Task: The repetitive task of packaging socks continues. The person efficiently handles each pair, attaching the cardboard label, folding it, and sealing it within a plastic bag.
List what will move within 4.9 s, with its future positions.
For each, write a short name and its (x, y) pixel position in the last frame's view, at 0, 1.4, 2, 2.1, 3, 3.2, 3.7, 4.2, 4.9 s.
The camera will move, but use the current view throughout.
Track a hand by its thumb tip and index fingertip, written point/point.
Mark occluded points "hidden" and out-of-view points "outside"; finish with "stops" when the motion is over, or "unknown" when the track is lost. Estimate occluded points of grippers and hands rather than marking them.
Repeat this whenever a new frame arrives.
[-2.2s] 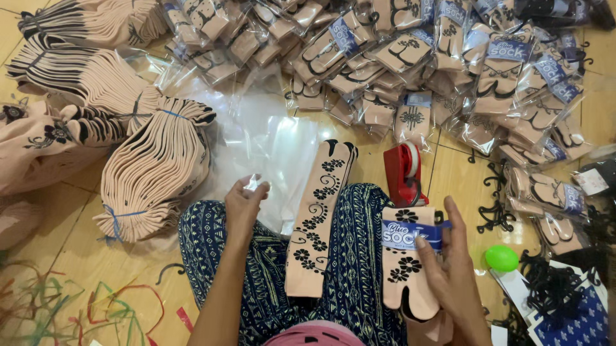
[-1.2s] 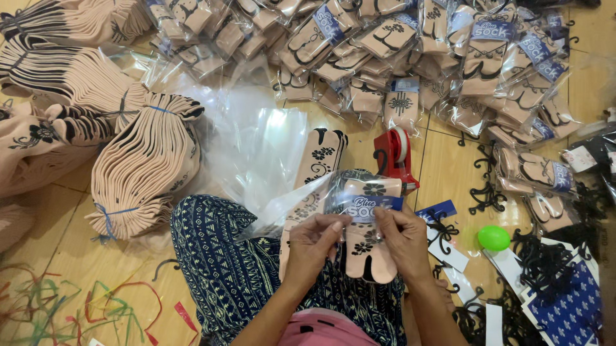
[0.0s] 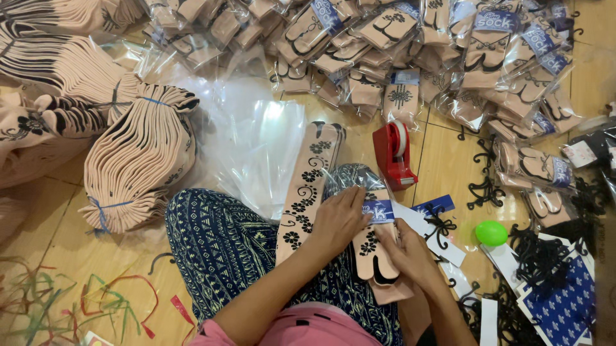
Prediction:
beige floral socks with blue label: (377, 242) (378, 278) (377, 293) (377, 290) (401, 199) (390, 182) (359, 180) (374, 191) (378, 222)
clear plastic bag: (354, 192) (371, 269) (374, 286) (375, 284) (399, 206) (392, 206) (360, 184) (375, 195) (378, 226)
left hand: (372, 213)/(363, 187) outside (375, 259)/(371, 239) (368, 235)/(364, 230) (380, 201)/(376, 177) (379, 248)/(388, 228) (343, 211)/(341, 221) (357, 218)/(346, 223) (353, 228)/(343, 232)
right hand: (378, 229)/(378, 226) (360, 219)/(353, 216) (378, 220)/(389, 248) (377, 218)/(380, 235) (448, 199)/(455, 192) (431, 236)/(433, 221) (386, 210)/(386, 218) (400, 200)/(401, 206) (383, 224)/(393, 220)

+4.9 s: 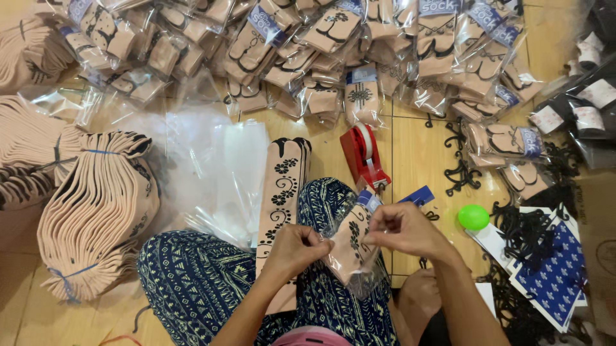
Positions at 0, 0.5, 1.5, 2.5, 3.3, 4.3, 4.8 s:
beige floral socks with blue label: (354, 238) (357, 220) hidden hidden hidden hidden hidden
clear plastic bag: (355, 243) (357, 223) hidden hidden hidden hidden hidden
bunch of black plastic hooks: hidden (523, 323) (529, 313) (409, 198) stops
beige floral sock pair: (282, 207) (282, 207) (282, 207) (282, 207) (282, 207) (322, 222) (336, 269)
left hand: (331, 249)/(322, 254) (326, 203)/(315, 210) (269, 209)/(251, 181) (264, 236)/(258, 213) (263, 251)/(262, 230) (308, 221)/(318, 198) (329, 249)/(324, 238)
right hand: (358, 243)/(368, 236) (400, 242)/(403, 255) (520, 304)/(528, 296) (454, 240)/(453, 237) (388, 180)/(390, 178) (321, 239)/(332, 206) (370, 280)/(361, 272)

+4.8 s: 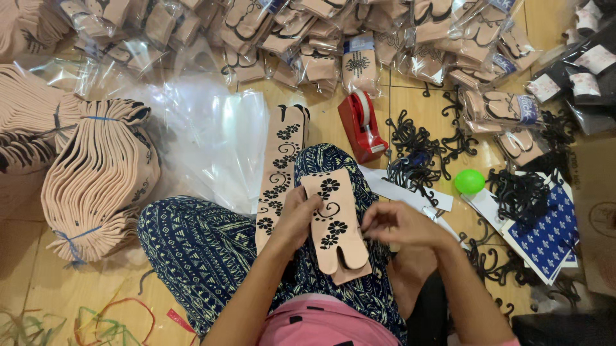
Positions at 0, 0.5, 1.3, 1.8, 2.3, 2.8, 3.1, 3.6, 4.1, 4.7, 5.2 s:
beige floral sock pair: (335, 223) (337, 224) (341, 227) (338, 227) (335, 223) (347, 236) (348, 239) (347, 241) (346, 234) stops
black plastic hook: hidden (402, 173) (346, 171) (339, 177) (293, 186) (327, 186) (330, 187) (335, 194) (329, 184) hidden hidden
pink and white label strip: hidden hidden hidden hidden (416, 193) (434, 168) (434, 170) (405, 168) (339, 184) (324, 207) (349, 188)
left hand: (328, 204)/(323, 193) (324, 189)/(332, 194) (334, 188)/(330, 218) (333, 185)/(336, 213) (326, 223)/(313, 183) (332, 203)/(329, 198) (335, 207)/(333, 201) (335, 212)/(329, 203) (305, 190)/(296, 161) (323, 232)/(324, 213) (336, 198)/(329, 200)
right hand: (369, 237)/(360, 230) (409, 169)/(407, 164) (360, 164)/(347, 167) (351, 200)/(339, 158) (385, 186)/(391, 175) (441, 178)/(462, 167) (434, 190)/(448, 180) (411, 172)/(416, 158) (364, 193)/(357, 190) (368, 213)/(363, 202) (383, 183)/(382, 183)

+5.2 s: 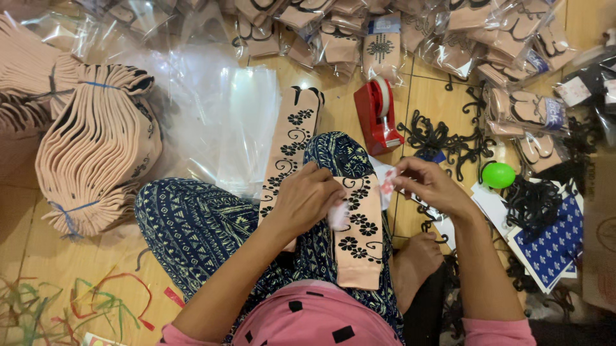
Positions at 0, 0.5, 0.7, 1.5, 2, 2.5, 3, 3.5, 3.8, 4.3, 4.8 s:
pink and white label strip: (371, 195) (469, 197) (538, 208) (562, 220) stops
blue and white label strip: hidden (419, 179) (419, 179) (408, 178) (384, 161) (379, 198) (374, 190) (360, 195) (358, 195) (347, 186) (334, 179)
left hand: (346, 194)/(337, 194) (350, 193)/(341, 194) (346, 197)/(343, 196) (345, 192)/(338, 181) (344, 199)/(344, 186) (345, 205)/(348, 202) (357, 191)/(351, 192) (357, 190)/(350, 195) (357, 188)/(349, 194) (355, 191)/(347, 194) (242, 159)/(226, 141)
right hand: (394, 181)/(394, 180) (523, 221)/(523, 221) (571, 246)/(582, 267) (380, 181)/(380, 173) (401, 180)/(403, 172) (379, 206)/(376, 197) (369, 190)/(368, 186) (397, 147)/(395, 150) (402, 165)/(397, 172) (375, 202)/(395, 196) (347, 207)/(370, 190)

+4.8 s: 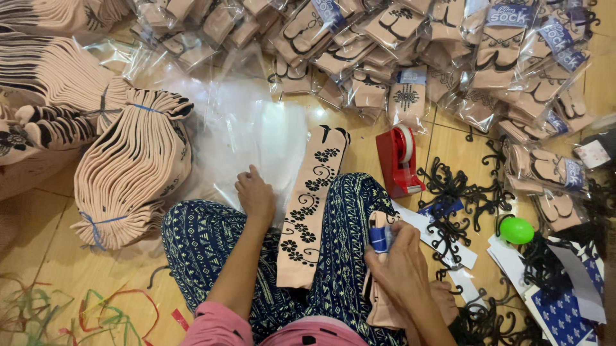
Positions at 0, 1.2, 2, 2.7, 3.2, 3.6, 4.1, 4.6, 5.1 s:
beige floral sock pair: (385, 269) (420, 289) (385, 253) (364, 208) (393, 284) (384, 297) (371, 248) (389, 274) (394, 181)
blue and white label strip: (381, 238) (410, 265) (376, 222) (342, 182) (388, 265) (378, 291) (362, 239) (376, 196) (396, 139)
clear plastic bag: (269, 163) (305, 201) (359, 193) (363, 204) (390, 276) (382, 294) (373, 245) (424, 277) (392, 185)
left hand: (264, 186)/(251, 168) (302, 212)/(302, 219) (358, 215)/(311, 174) (399, 265)/(400, 253) outside (379, 254)/(367, 237) (319, 209)/(321, 206) (388, 291)/(383, 213) (374, 237)/(383, 230)
right hand: (369, 248)/(392, 233) (424, 261)/(414, 213) (379, 247)/(380, 255) (389, 252)/(411, 207) (389, 218)/(386, 213) (371, 233)/(377, 242) (413, 230)/(404, 218) (441, 224)/(452, 245) (436, 239)/(434, 232)

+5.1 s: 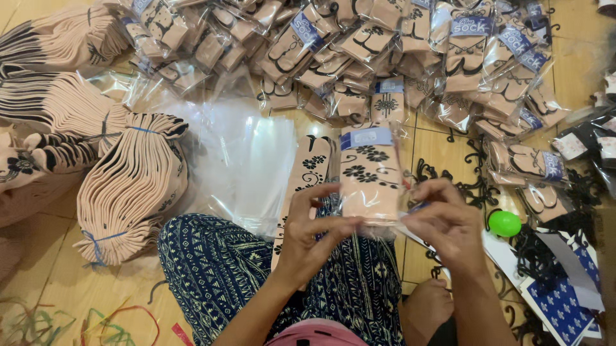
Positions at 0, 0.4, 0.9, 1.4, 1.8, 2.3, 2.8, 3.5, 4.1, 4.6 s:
beige floral sock pair: (370, 178) (356, 200) (365, 209) (363, 212) (366, 25) (372, 47) stops
blue and white label strip: (367, 138) (363, 171) (376, 180) (357, 101) (339, 31) (352, 41) stops
clear plastic bag: (371, 183) (356, 203) (366, 213) (363, 213) (366, 27) (373, 50) stops
beige floral sock pair: (305, 187) (305, 187) (305, 187) (305, 187) (305, 187) (302, 202) (293, 242) (349, 236) (356, 239) (362, 255)
black plastic hook: hidden hidden hidden hidden hidden hidden hidden hidden (386, 198) (341, 207)
left hand: (351, 227)/(359, 221) (343, 218)/(336, 229) (348, 226)/(341, 234) (330, 195)/(338, 221) (307, 229)/(307, 200) (316, 220)/(325, 210) (297, 214)/(303, 216) (342, 217)/(337, 200) (353, 213)/(348, 228) (362, 214)/(352, 235)
right hand: (409, 225)/(408, 220) (392, 185)/(403, 177) (398, 200)/(401, 207) (356, 254)/(351, 195) (355, 59)/(369, 50) (323, 147)/(323, 147) (290, 263)/(285, 251) (367, 267)/(372, 249) (389, 199)/(382, 189) (349, 204)/(338, 201)

